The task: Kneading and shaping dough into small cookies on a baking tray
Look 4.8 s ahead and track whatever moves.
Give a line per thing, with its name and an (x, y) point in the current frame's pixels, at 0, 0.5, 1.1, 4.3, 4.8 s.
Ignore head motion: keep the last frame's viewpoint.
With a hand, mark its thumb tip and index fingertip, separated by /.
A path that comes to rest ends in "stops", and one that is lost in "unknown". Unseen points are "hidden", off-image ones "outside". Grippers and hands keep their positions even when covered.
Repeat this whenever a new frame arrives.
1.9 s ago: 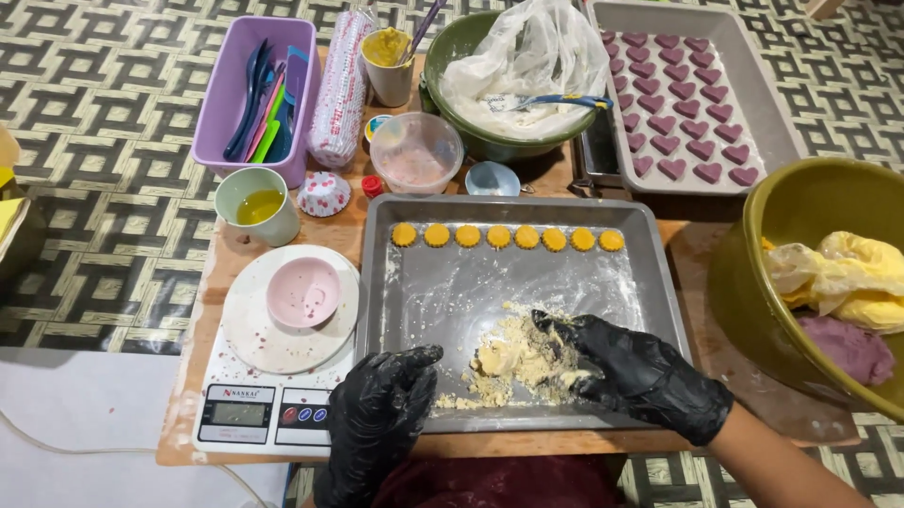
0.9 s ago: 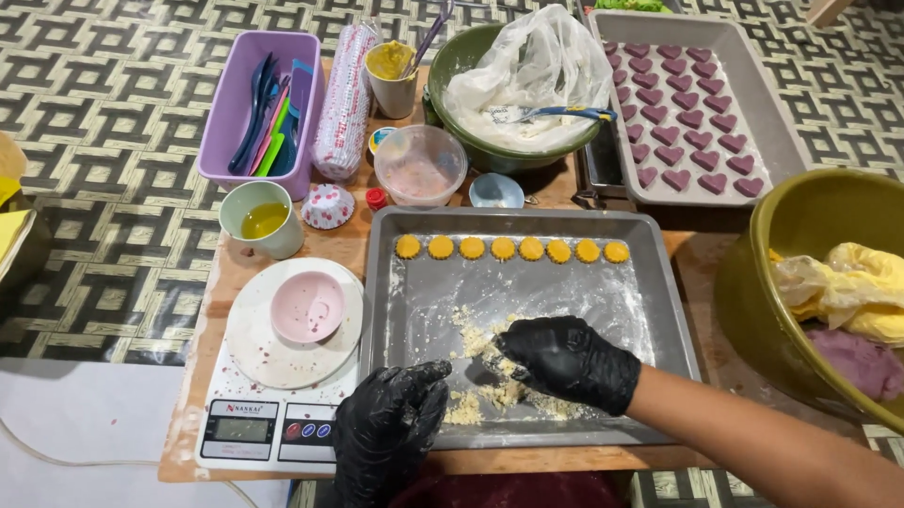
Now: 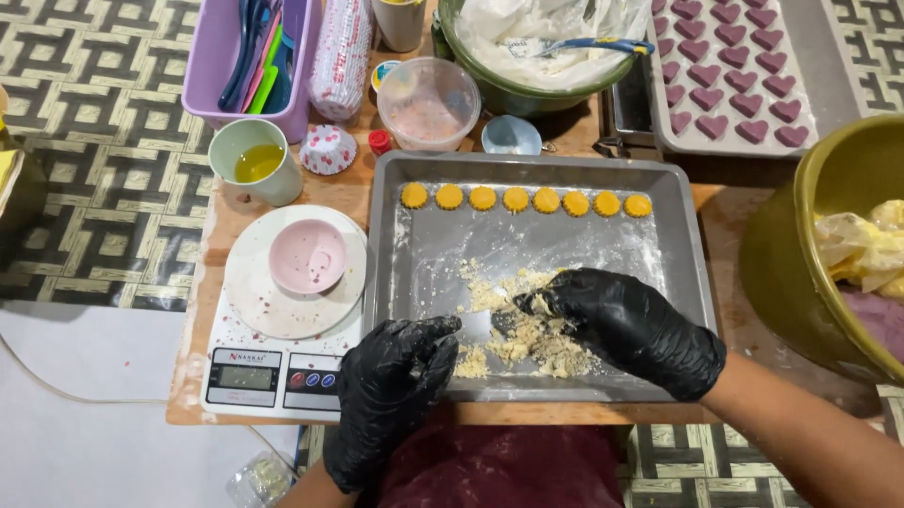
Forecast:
pale yellow crumbly dough: (530, 327) (535, 328) (529, 325) (537, 330) (516, 345)
right hand: (565, 325)/(544, 300) (571, 321)/(537, 302) (558, 284)/(538, 260) (639, 336)/(599, 322) (549, 329)/(531, 301)

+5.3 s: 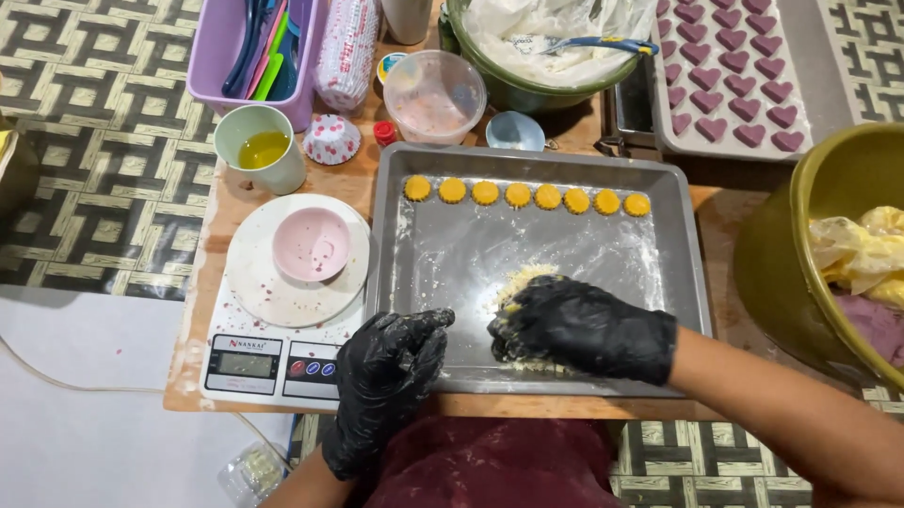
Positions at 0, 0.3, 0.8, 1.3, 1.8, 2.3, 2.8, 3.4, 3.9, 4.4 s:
pale yellow crumbly dough: (520, 303) (535, 317) (531, 314) (511, 316) (520, 323) (513, 312) (525, 323) (522, 328) (522, 323) (540, 323)
pale green cup of oil: (260, 148) (260, 148) (260, 148) (260, 148) (260, 148) (260, 148) (260, 148) (261, 136) (419, 252) (518, 316)
left hand: (437, 332)/(442, 312) (442, 333)/(448, 315) (456, 337)/(451, 326) (460, 338)/(454, 323) (455, 343)/(450, 334) (449, 349)/(444, 332) (265, 199)/(181, 131) (297, 168)/(250, 107) (432, 302)/(405, 201) (508, 336)/(519, 271)
right hand: (536, 329)/(516, 340) (601, 316)/(575, 299) (588, 335)/(590, 285) (524, 285)/(500, 291) (537, 312)/(523, 272) (526, 348)/(515, 335) (593, 341)/(587, 316) (575, 344)/(566, 321) (576, 344)/(571, 316) (580, 323)/(593, 296)

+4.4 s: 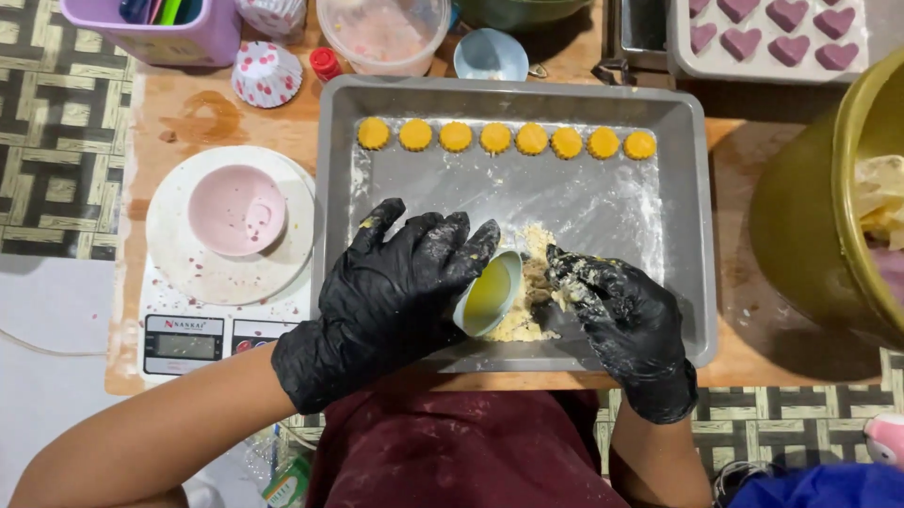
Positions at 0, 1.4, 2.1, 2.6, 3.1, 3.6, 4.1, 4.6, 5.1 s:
pale yellow crumbly dough: (534, 289) (534, 289) (475, 273) (516, 289) (497, 299) (475, 288) (487, 288) (501, 290) (497, 292)
pale green cup of oil: (483, 294) (115, 82) (163, 96) stops
left hand: (474, 314)/(483, 241) (172, 130)/(78, 40) (220, 289)/(124, 214) (415, 333)/(418, 294) (408, 322)/(417, 285) stops
right hand: (559, 296)/(575, 264) (598, 290)/(585, 239) (481, 320)/(455, 269) (605, 320)/(553, 288) (527, 275)/(504, 265) (498, 310)/(462, 278) (507, 284)/(484, 241) (508, 239)/(491, 196) (522, 305)/(489, 299)

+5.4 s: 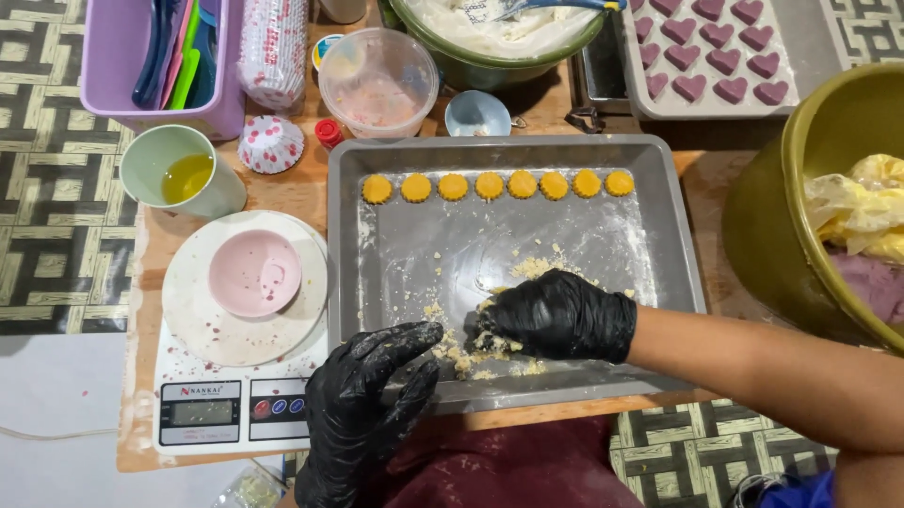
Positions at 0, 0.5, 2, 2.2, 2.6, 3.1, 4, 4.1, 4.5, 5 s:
pale yellow crumbly dough: (492, 332) (520, 318) (486, 340) (523, 326) (523, 322) (531, 330) (526, 318) (538, 325) (526, 343) (536, 339)
right hand: (506, 328)/(486, 320) (560, 317)/(529, 296) (493, 337)/(470, 320) (527, 336)/(486, 292) (538, 312)/(510, 296) (546, 356)/(517, 283) (538, 331)/(509, 289) (581, 356)/(528, 290) (538, 352)/(507, 327) (583, 297)/(563, 260)

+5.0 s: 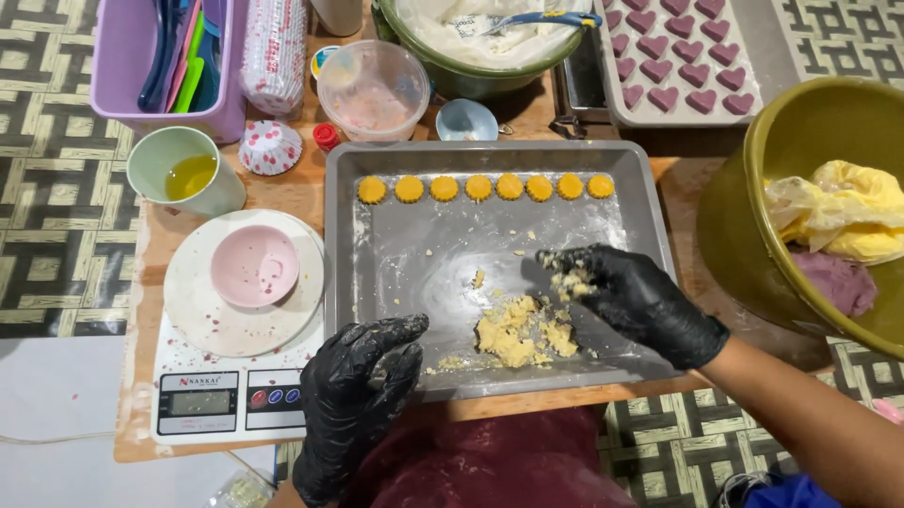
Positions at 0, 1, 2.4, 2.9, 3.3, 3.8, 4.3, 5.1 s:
pale yellow crumbly dough: (520, 332) (455, 344) (429, 349) (504, 321) (513, 316) (474, 323) (530, 325) (516, 322)
left hand: (411, 344)/(414, 324) (409, 345)/(410, 326) (394, 338)/(395, 322) (409, 334)/(406, 311) (413, 335)/(409, 312) (415, 335)/(411, 318) (405, 328)/(406, 316) (428, 345)/(410, 310)
right hand: (564, 291)/(545, 257) (472, 330)/(444, 326) (460, 356)/(431, 349) (532, 322)/(494, 301) (549, 308)/(503, 285) (488, 350)/(449, 322) (548, 325)/(514, 317) (526, 382)/(498, 317)

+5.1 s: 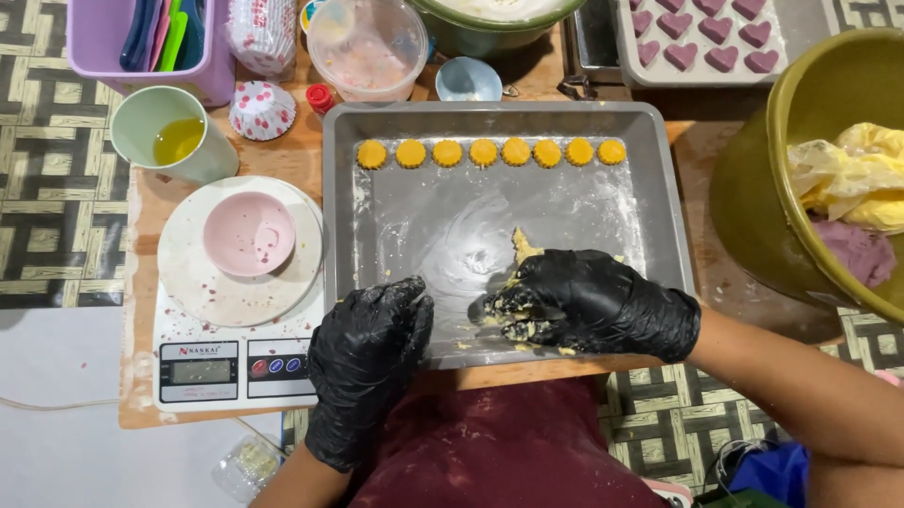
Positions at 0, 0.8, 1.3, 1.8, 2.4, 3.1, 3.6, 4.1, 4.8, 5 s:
pale yellow crumbly dough: (520, 294) (533, 269) (540, 278) (565, 291) (528, 284) (507, 290) stops
left hand: (430, 317)/(411, 281) (420, 300)/(414, 285) (424, 305)/(415, 283) (428, 305)/(415, 284) (423, 306)/(414, 287) (426, 306)/(418, 288) (427, 301)/(421, 285) (428, 302)/(424, 286) stops
right hand: (530, 355)/(502, 289) (537, 298)/(514, 233) (560, 291)/(535, 246) (581, 312)/(557, 259) (592, 342)/(602, 271) (626, 302)/(610, 257) (622, 256)/(607, 234) (595, 267)/(582, 262) (558, 320)/(536, 272) (582, 299)/(562, 241)

